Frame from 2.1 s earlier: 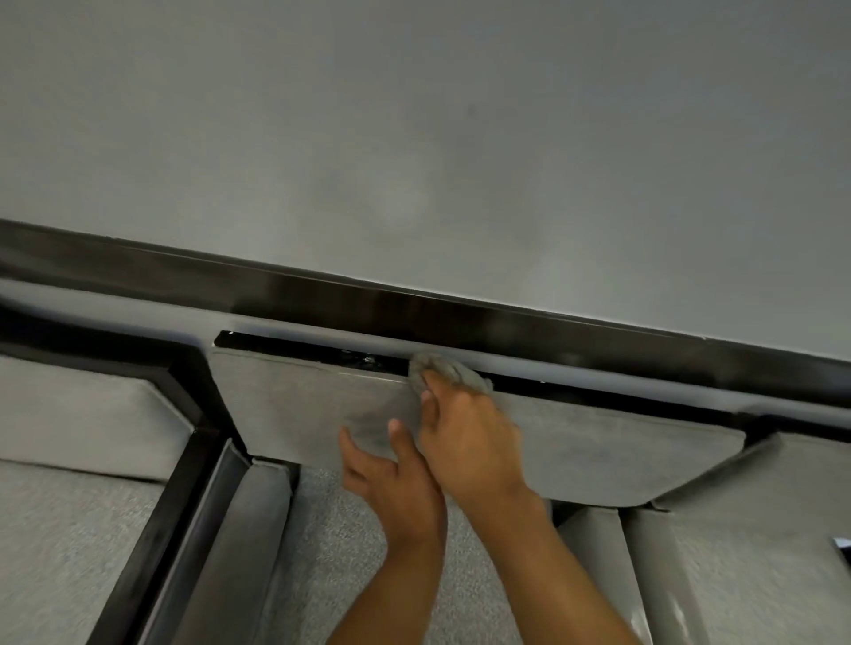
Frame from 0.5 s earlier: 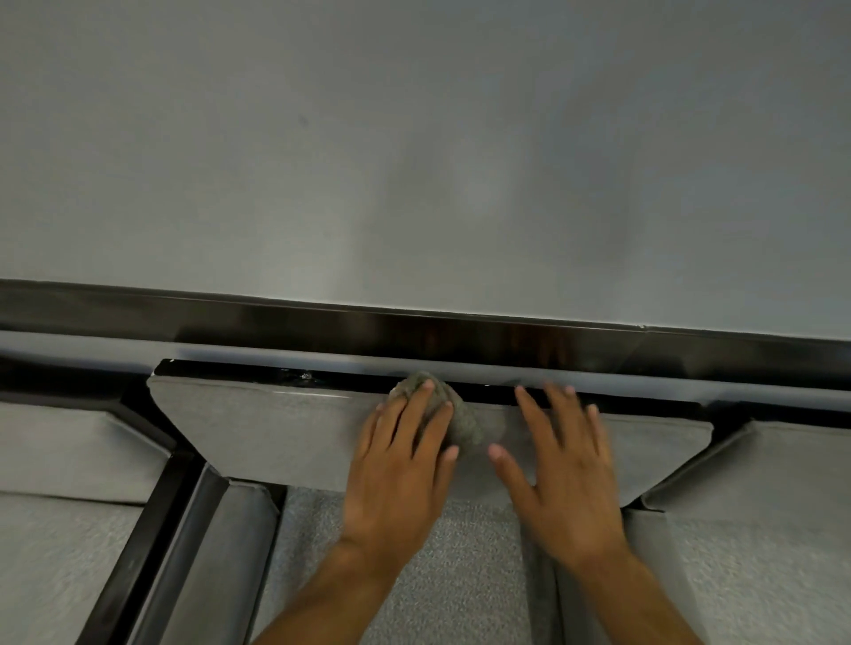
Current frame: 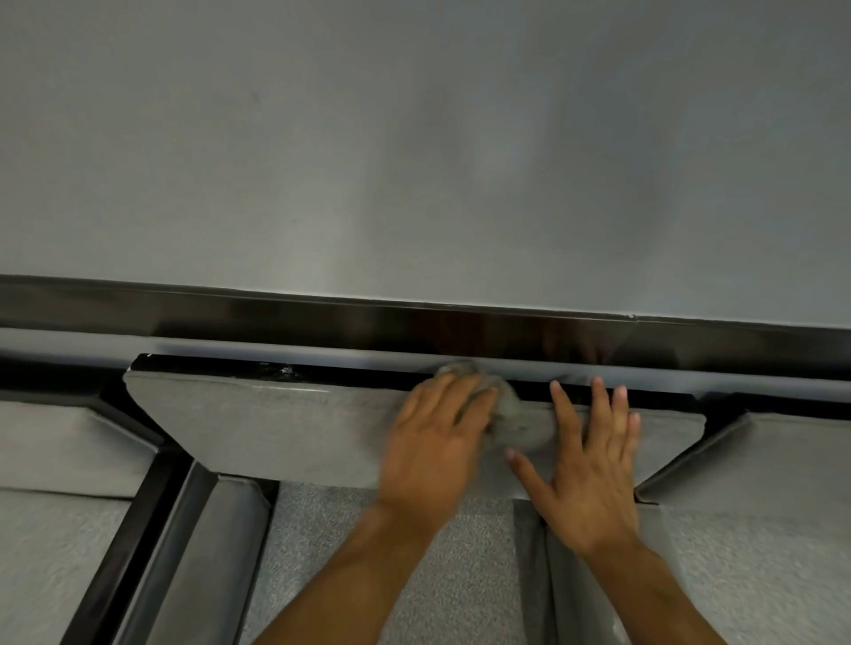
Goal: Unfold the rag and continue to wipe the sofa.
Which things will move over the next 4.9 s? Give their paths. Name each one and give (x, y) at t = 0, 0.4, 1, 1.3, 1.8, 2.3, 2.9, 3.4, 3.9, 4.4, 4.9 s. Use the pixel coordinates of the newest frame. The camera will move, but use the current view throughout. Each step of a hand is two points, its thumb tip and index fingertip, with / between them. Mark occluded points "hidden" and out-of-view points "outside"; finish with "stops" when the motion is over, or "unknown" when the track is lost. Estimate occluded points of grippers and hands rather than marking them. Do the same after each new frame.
gray cleaning rag: (489, 406) (414, 387) (321, 388) (223, 376) (187, 374) (159, 379) (210, 384) (247, 381) (255, 382) (252, 393) (188, 396)
left hand: (474, 430)/(482, 386) (414, 416)/(414, 378) (315, 408)/(318, 373) (208, 389)/(213, 364) (168, 384)/(176, 354) (143, 381)/(145, 357) (227, 399)/(232, 382) (250, 410)/(265, 380) (254, 412)/(266, 381) (296, 405)/(305, 388) (232, 402)/(232, 382)
right hand: (512, 446)/(560, 383) (431, 414)/(445, 371) (408, 424)/(437, 375) (321, 421)/(364, 368) (315, 420)/(362, 370) (316, 419)/(361, 369) (318, 419)/(362, 368) (320, 424)/(359, 369) (315, 436)/(358, 369) (314, 432)/(359, 369) (312, 430)/(360, 369)

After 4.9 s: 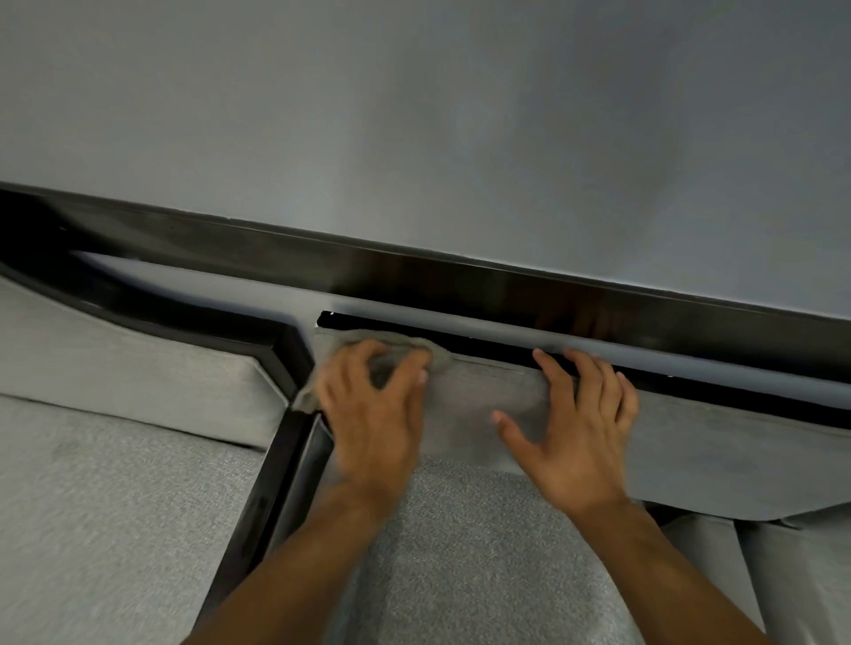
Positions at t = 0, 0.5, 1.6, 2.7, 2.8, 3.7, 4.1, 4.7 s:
gray cleaning rag: (375, 362) (341, 340) (362, 332) (511, 368) (538, 381) (847, 424) (769, 413) outside
left hand: (416, 373)/(417, 352) (342, 329)/(338, 309) (431, 355)/(436, 332) (579, 415)/(597, 365) (572, 402)/(593, 354) (595, 440)/(566, 371) (684, 488)/(649, 402) (741, 479)/(786, 412)
right hand: (502, 412)/(546, 355) (503, 411)/(547, 356) (501, 404)/(550, 356) (556, 436)/(605, 351) (559, 432)/(620, 347) (812, 435)/(831, 401) (703, 425)/(689, 390) outside

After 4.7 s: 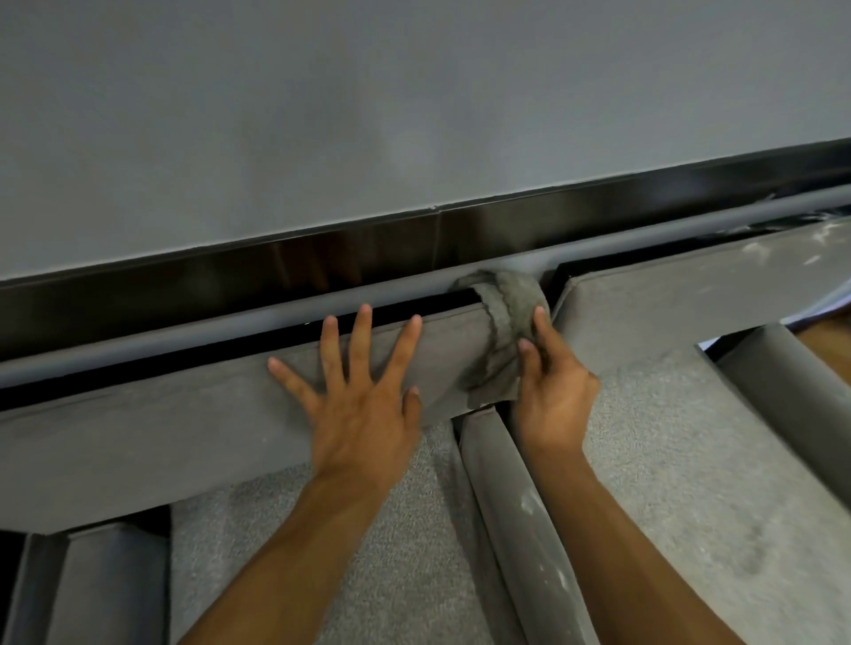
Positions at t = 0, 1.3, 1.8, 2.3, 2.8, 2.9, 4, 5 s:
gray cleaning rag: (508, 326) (523, 332) (485, 369) (475, 398) (423, 382) (403, 391) (306, 428) (187, 504)
left hand: (412, 386)/(405, 314) (425, 374)/(410, 316) (420, 373)/(410, 318) (419, 373)/(411, 319) (304, 397)/(308, 346) (286, 398)/(288, 351) (176, 439)/(171, 385) (60, 493)/(24, 421)
right hand: (529, 341)/(542, 311) (484, 355)/(520, 329) (461, 385)/(497, 358) (457, 412)/(489, 384) (406, 402)/(448, 364) (385, 416)/(424, 372) (295, 454)/(335, 401) (166, 514)/(213, 462)

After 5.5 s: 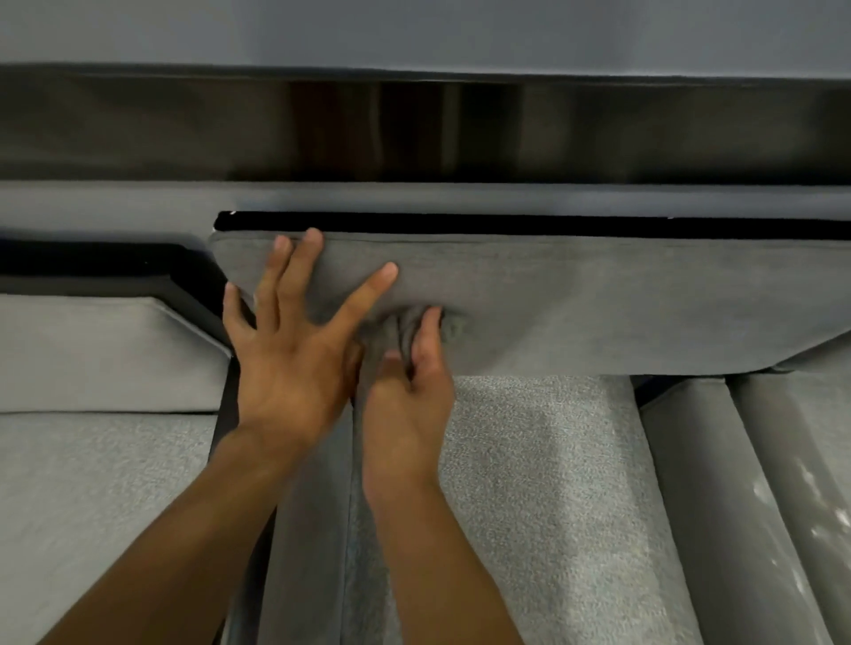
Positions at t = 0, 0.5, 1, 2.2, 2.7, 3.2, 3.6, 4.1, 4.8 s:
gray cleaning rag: (403, 335) (331, 337) (505, 336) outside (748, 515) (728, 468) (779, 503) (764, 488) (775, 541)
left hand: (364, 338)/(375, 257) (313, 334)/(321, 264) (413, 342)/(412, 257) (834, 374)/outside (724, 471)/(746, 439) (707, 469)/(737, 438) (719, 467)/(747, 442) (719, 471)/(702, 388) (762, 482)/(751, 435)
right hand: (388, 357)/(430, 311) (315, 364)/(348, 312) (533, 339)/(580, 303) (830, 641)/outside (744, 536)/(755, 507) (725, 485)/(739, 451) (762, 521)/(747, 495) (769, 497)/(752, 476) (782, 558)/(771, 526)

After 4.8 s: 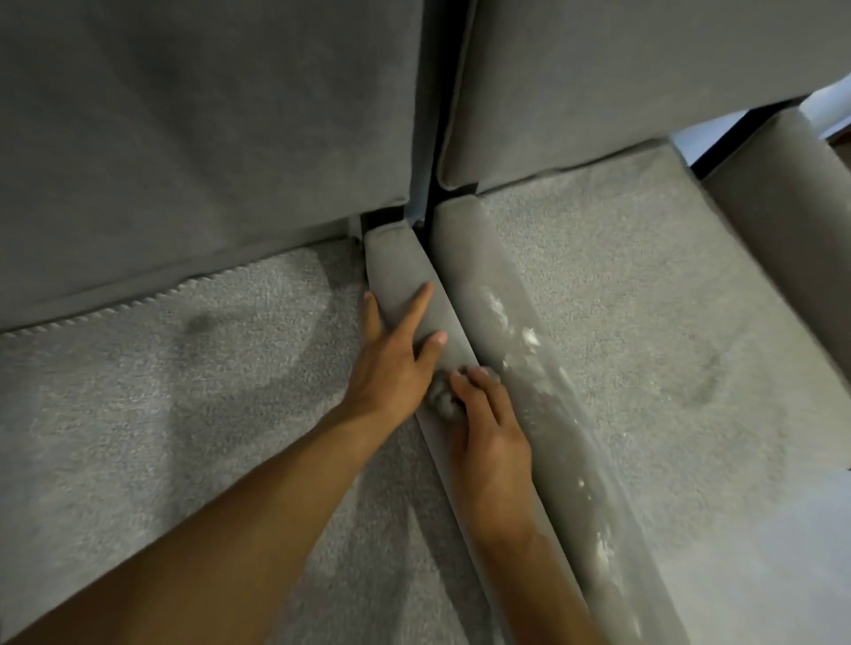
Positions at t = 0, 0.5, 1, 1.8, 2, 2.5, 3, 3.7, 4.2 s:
gray cleaning rag: (455, 394) (506, 531) (529, 526) (514, 493) (508, 495) (518, 527) (566, 599) (427, 411) hidden
left hand: (444, 330)/(429, 279) (475, 433)/(470, 378) (456, 420)/(470, 377) (468, 415)/(454, 364) (473, 429)/(458, 375) (498, 475)/(489, 420) (499, 478)/(485, 421) (401, 337)/(407, 297) (419, 332)/(410, 285)
right hand: (456, 412)/(455, 377) (503, 551)/(503, 512) (525, 570)/(529, 521) (495, 519)/(509, 482) (484, 547)/(491, 504) (498, 575)/(505, 537) (556, 633)/(560, 582) (436, 462)/(424, 439) (401, 418)/(397, 404)

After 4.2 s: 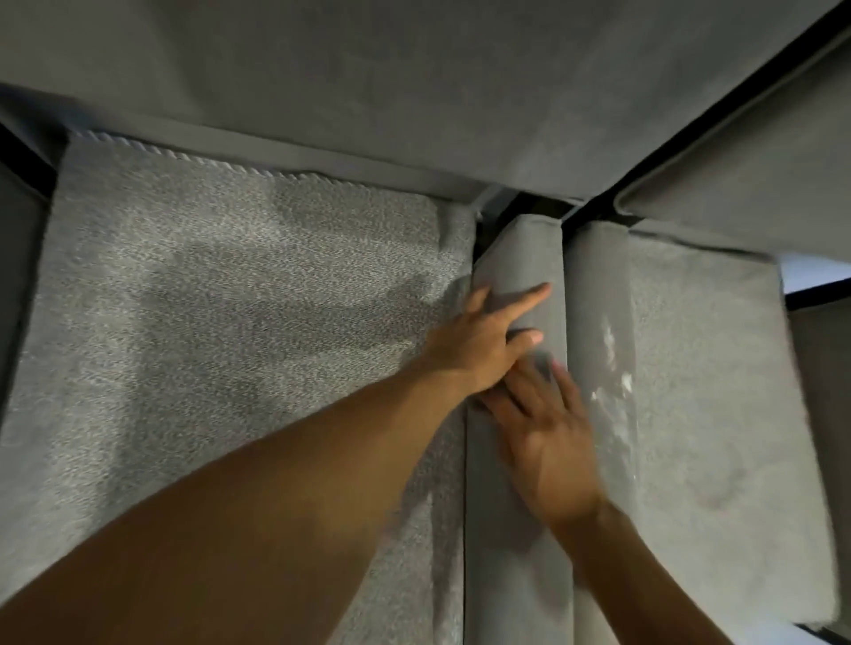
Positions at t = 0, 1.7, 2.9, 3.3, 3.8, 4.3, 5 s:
gray cleaning rag: hidden outside (630, 523) outside (621, 624) (629, 532) (623, 407)
left hand: (538, 329)/(548, 283) outside/(583, 578) (574, 635)/(562, 575) outside/(564, 575) (578, 579)/(562, 523) (579, 436)/(559, 385) (582, 434)/(569, 381)
right hand: (497, 400)/(485, 385) outside (641, 546)/(644, 512) outside outside/(625, 607) (641, 560)/(637, 516) (637, 442)/(630, 400)

